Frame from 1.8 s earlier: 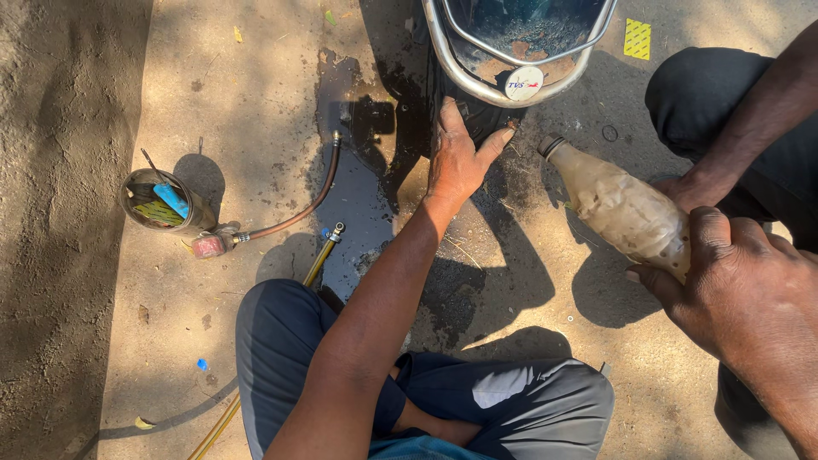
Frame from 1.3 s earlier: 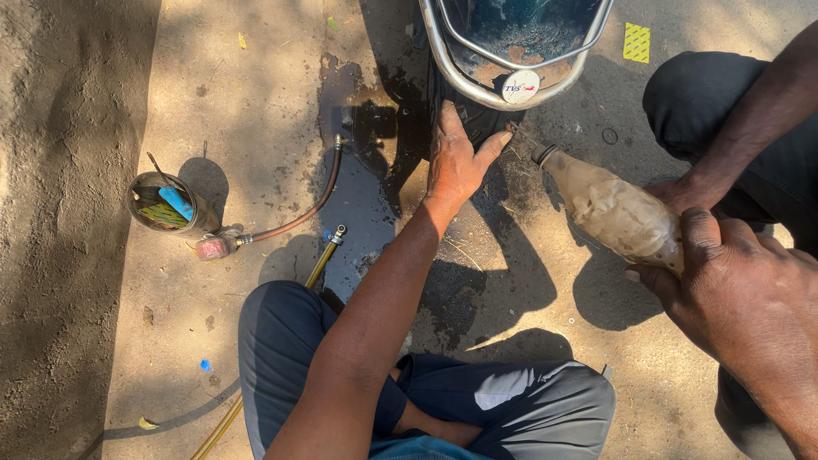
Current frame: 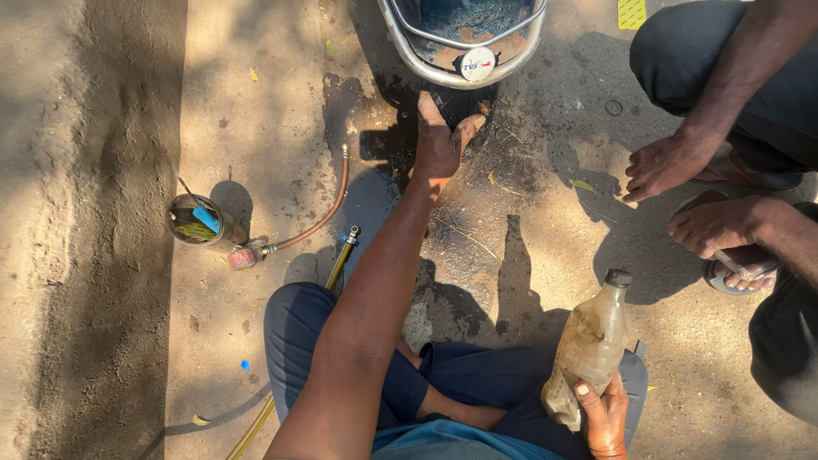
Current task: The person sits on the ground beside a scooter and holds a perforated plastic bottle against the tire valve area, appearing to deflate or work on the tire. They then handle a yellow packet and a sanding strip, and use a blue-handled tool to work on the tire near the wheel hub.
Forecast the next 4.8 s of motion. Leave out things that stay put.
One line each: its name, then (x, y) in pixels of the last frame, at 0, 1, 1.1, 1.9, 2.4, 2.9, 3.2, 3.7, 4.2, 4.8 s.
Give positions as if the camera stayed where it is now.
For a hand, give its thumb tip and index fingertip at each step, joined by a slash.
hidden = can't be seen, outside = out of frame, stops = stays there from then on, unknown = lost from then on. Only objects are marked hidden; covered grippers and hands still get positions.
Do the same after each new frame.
perforated plastic bottle: (589, 350) (581, 345) (581, 344) (580, 342) (580, 341) (578, 337) (577, 333) (576, 330) (577, 335) (559, 310)
left hand: (463, 120)/(441, 91) (463, 125)/(421, 88) (464, 125)/(421, 88) (488, 108)/(426, 85) (482, 111)/(451, 101) (485, 103)/(439, 103) (484, 100)/(427, 75) (495, 123)/(456, 84) (490, 89)/(425, 71) (489, 102)/(427, 72)
right hand: (581, 384)/(592, 355) (574, 374)/(581, 352) (575, 374)/(581, 352) (575, 369)/(581, 347) (574, 366)/(580, 347) (573, 364)/(578, 343) (572, 358)/(579, 336) (572, 359)/(577, 338) (569, 363)/(576, 342) (553, 333)/(572, 325)

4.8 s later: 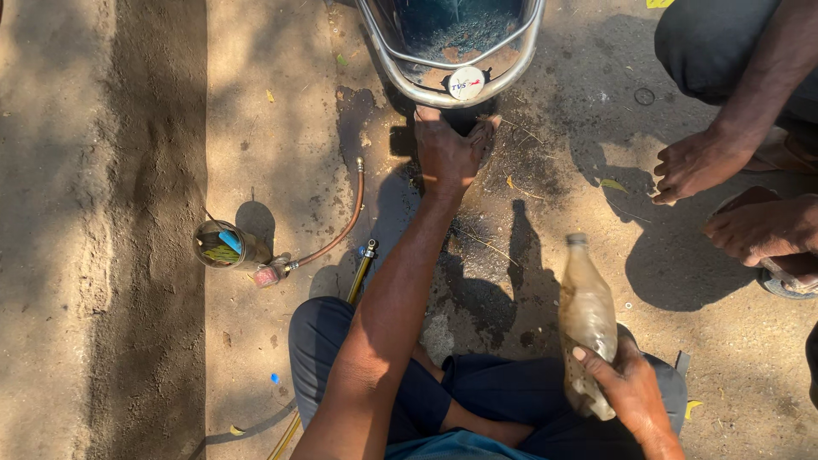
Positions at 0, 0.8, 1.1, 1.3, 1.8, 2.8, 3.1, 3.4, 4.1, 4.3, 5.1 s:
perforated plastic bottle: (587, 326) (596, 169) (615, 171) (610, 175) (609, 187) (577, 351) (579, 349) (578, 349) (621, 187) (600, 168) (601, 164)
right hand: (580, 351)/(602, 340) (635, 225)/(678, 159) (647, 235)/(704, 163) (646, 238)/(699, 173) (644, 257)/(692, 197) (572, 383)/(608, 358) (576, 382)/(606, 359) (575, 383)/(605, 360) (653, 248)/(691, 186) (641, 223)/(680, 154) (646, 225)/(693, 155)

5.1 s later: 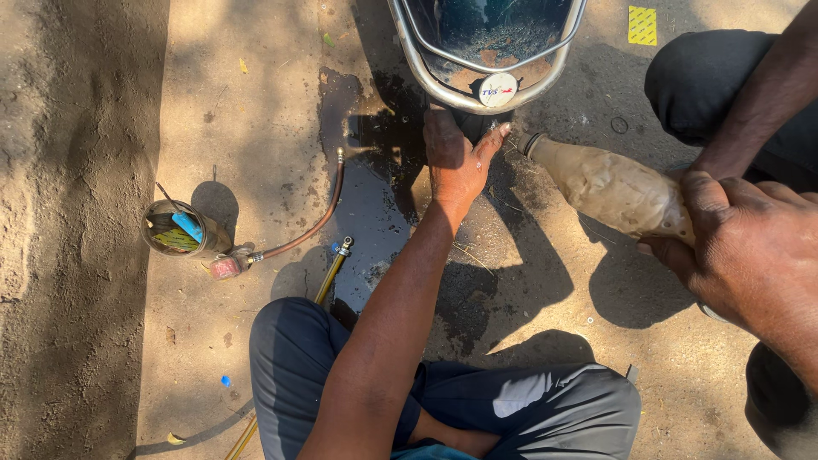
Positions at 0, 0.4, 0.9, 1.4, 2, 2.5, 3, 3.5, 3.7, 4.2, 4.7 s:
perforated plastic bottle: (610, 190) (545, 349) (530, 402) (505, 349) (497, 290) (493, 306) (489, 291) (477, 328) (472, 335) (471, 330) (473, 328)
black scooter tire: (473, 124) (472, 125) (467, 127) (441, 135) (441, 125) (445, 124) (438, 124) hidden hidden hidden hidden
left hand: (504, 131)/(445, 98) (506, 130)/(444, 94) (482, 145)/(445, 108) (466, 147)/(445, 128) (446, 141)/(411, 90) (469, 142)/(410, 91) (457, 142)/(404, 95) (446, 141)/(431, 125) (455, 134)/(449, 121) (460, 138)/(448, 129) (431, 140)/(428, 140)
right hand: (647, 254)/(697, 194) (559, 395)/(578, 365) (545, 441)/(543, 408) (517, 367)/(501, 353) (522, 312)/(488, 295) (516, 328)/(483, 304) (519, 310)/(478, 292) (502, 338)/(465, 326) (498, 346)/(467, 336) (497, 339)/(464, 332) (501, 336)/(463, 329)

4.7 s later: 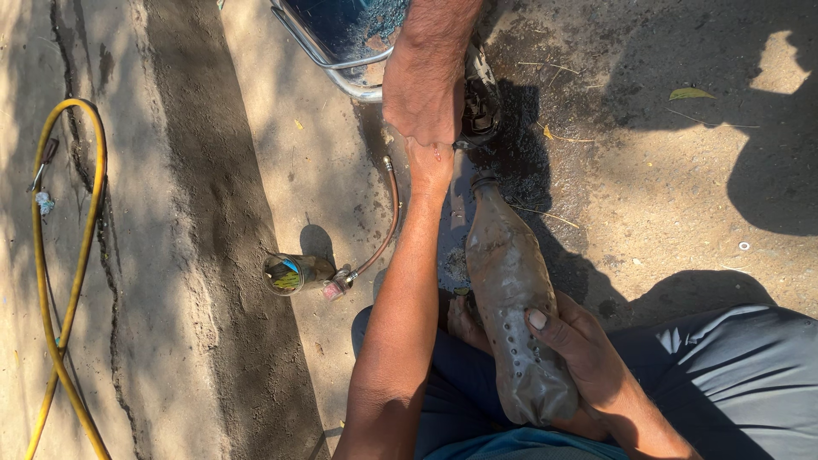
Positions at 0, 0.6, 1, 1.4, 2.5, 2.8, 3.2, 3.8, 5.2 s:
perforated plastic bottle: (514, 304) (511, 305) (504, 310) (502, 312) (473, 273) (473, 266) (471, 273) (478, 285) (470, 270)
black scooter tire: hidden hidden hidden hidden (429, 112) (430, 100) (428, 99) stops
left hand: (440, 119)/(444, 117) (437, 122)/(433, 107) (441, 120)/(424, 102) (440, 121)/(422, 102) (447, 111)/(411, 90) (452, 108)/(391, 90) (450, 110)/(397, 90) (449, 98)/(383, 83) (437, 106)/(389, 81)
right hand: (539, 309)/(513, 306) (532, 315)/(506, 305) (529, 314)/(500, 304) (521, 324)/(498, 307) (502, 284)/(471, 274) (500, 278)/(464, 275) (501, 284)/(464, 280) (510, 292)/(477, 287) (506, 280)/(467, 278)

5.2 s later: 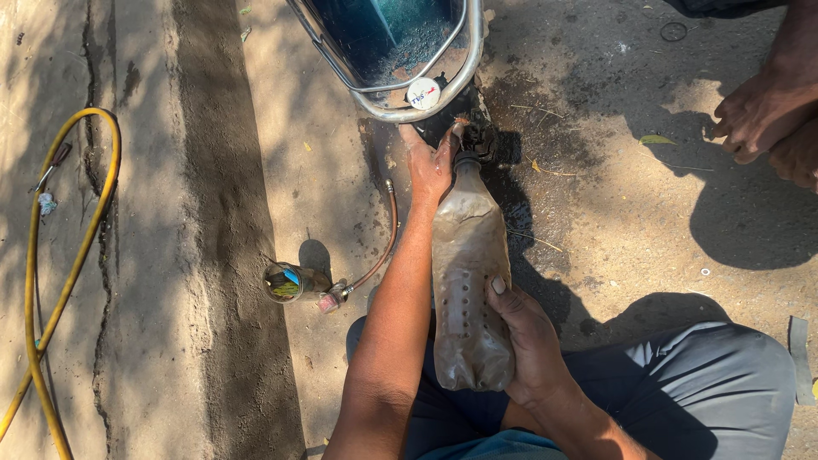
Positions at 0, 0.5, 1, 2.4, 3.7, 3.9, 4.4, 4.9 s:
perforated plastic bottle: (470, 273) (474, 273) (493, 297) (554, 329) (551, 331) (551, 330) (554, 331) (557, 335)
black scooter tire: (438, 125) (440, 125) (439, 125) (442, 110) (441, 111) (441, 111) (439, 114) (473, 107)
left hand: (443, 136)/(402, 112) (440, 139)/(406, 113) (459, 126)/(403, 113) (457, 115)/(437, 111) (461, 114)/(414, 100) (458, 115)/(410, 98) (462, 114)/(430, 102) (496, 126)/(485, 138)
right hand: (503, 281)/(467, 282) (504, 281)/(469, 282) (516, 312)/(493, 303) (549, 351)/(570, 340) (546, 352)/(569, 337) (545, 352)/(572, 333) (547, 354)/(575, 337) (553, 357)/(570, 341)

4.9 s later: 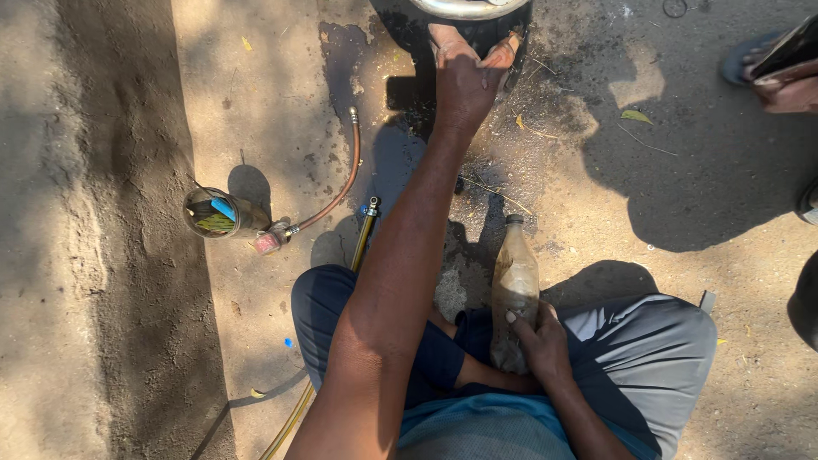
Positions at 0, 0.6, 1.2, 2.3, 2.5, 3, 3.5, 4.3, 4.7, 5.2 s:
perforated plastic bottle: (515, 294) (516, 295) (514, 295) (513, 295) (514, 294) (526, 283) (543, 201) (539, 207) (538, 203) (512, 301)
left hand: (502, 65)/(482, 78) (512, 66)/(497, 68) (511, 66)/(502, 71) (515, 64)/(503, 73) (512, 67)/(494, 77) (515, 66)/(501, 76) (519, 75)/(512, 78) (516, 69)/(506, 80) (513, 68)/(505, 77) (516, 70)/(482, 68)
right hand: (511, 315)/(524, 301) (515, 315)/(526, 303) (514, 312)/(527, 302) (513, 311)/(526, 302) (513, 311)/(524, 301) (549, 290)/(526, 296) (586, 214)/(534, 210) (590, 224)/(536, 212) (584, 215)/(528, 208) (526, 311)/(508, 305)

